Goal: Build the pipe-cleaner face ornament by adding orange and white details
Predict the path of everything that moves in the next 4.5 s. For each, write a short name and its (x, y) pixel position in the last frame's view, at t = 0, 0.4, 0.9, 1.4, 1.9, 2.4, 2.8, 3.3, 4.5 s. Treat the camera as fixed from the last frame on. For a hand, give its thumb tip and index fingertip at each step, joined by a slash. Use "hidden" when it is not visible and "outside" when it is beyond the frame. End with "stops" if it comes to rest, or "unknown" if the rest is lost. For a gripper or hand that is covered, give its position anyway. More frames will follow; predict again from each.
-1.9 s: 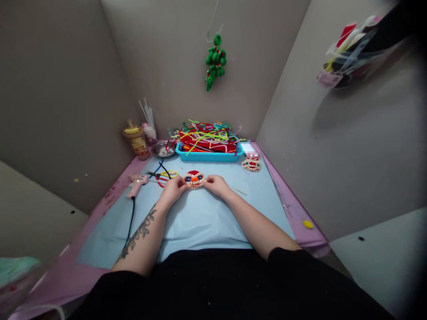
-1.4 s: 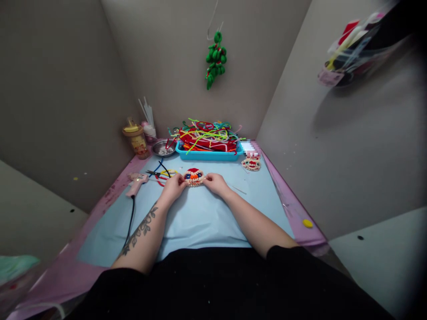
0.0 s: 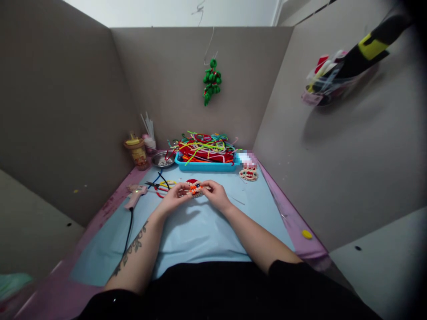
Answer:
left hand: (192, 195)/(191, 190) (196, 194)/(196, 194) (194, 190)/(194, 189) (195, 193)/(196, 191) (195, 192)/(195, 191) (196, 198)/(199, 200) (196, 190)/(193, 188) (194, 194)/(194, 194) (190, 194)/(196, 193)
right hand: (202, 189)/(200, 187) (198, 191)/(197, 190) (198, 191)/(196, 191) (198, 192)/(198, 194) (198, 192)/(197, 190) (202, 196)/(201, 198) (197, 197)/(196, 194) (200, 191)/(197, 194) (203, 191)/(200, 192)

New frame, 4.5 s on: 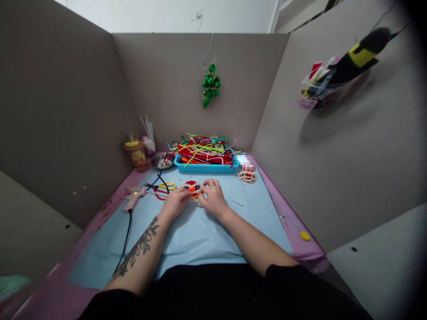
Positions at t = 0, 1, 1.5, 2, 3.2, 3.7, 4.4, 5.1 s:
cream pipe-cleaner strip with orange wrap: (194, 196) (192, 189) (186, 188) (185, 191) (197, 191) (198, 191) (196, 190) (191, 188)
short orange pipe cleaner: hidden (195, 192) (194, 194) (192, 196) (198, 203) (198, 202) (199, 201) (207, 185)
left hand: (189, 196)/(194, 194) (190, 192)/(190, 186) (187, 187)/(184, 182) (186, 192)/(182, 182) (196, 194)/(194, 188) (195, 193)/(191, 188) (193, 191)/(189, 187) (189, 189)/(185, 185)
right hand: (202, 193)/(198, 194) (200, 191)/(201, 195) (199, 194)/(199, 198) (196, 199)/(193, 201) (195, 195)/(196, 198) (195, 195)/(197, 197) (195, 194)/(192, 195) (206, 181)/(205, 180)

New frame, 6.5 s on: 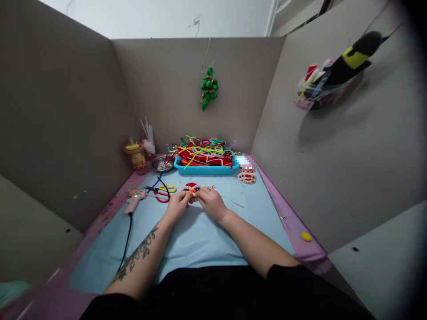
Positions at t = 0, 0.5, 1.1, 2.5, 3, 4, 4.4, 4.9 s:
left hand: (193, 193)/(195, 200) (193, 196)/(195, 195) (192, 194)/(194, 196) (194, 198)/(196, 196) (196, 196)/(195, 196) (193, 194)/(194, 195) (194, 195)/(195, 197) (192, 194)/(192, 192)

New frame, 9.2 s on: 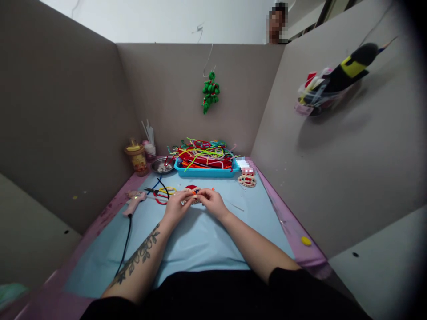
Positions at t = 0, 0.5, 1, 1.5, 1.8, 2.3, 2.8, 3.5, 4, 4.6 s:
left hand: (194, 198)/(194, 195) (195, 199)/(196, 202) (197, 201)/(196, 209) (198, 201)/(196, 211) (194, 198)/(194, 200) (194, 199)/(194, 196) (193, 199)/(194, 195) (193, 198)/(193, 196) (194, 199)/(195, 198) (190, 196)/(190, 194)

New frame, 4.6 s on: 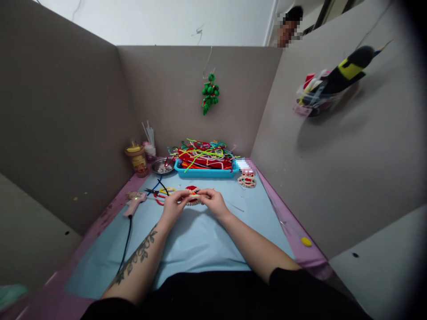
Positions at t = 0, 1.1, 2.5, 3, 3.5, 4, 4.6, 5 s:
left hand: (190, 197)/(190, 195) (193, 199)/(192, 196) (187, 199)/(188, 200) (186, 203)/(187, 203) (185, 200)/(182, 201) (185, 199)/(181, 201) (186, 196)/(185, 203) (190, 198)/(191, 195)

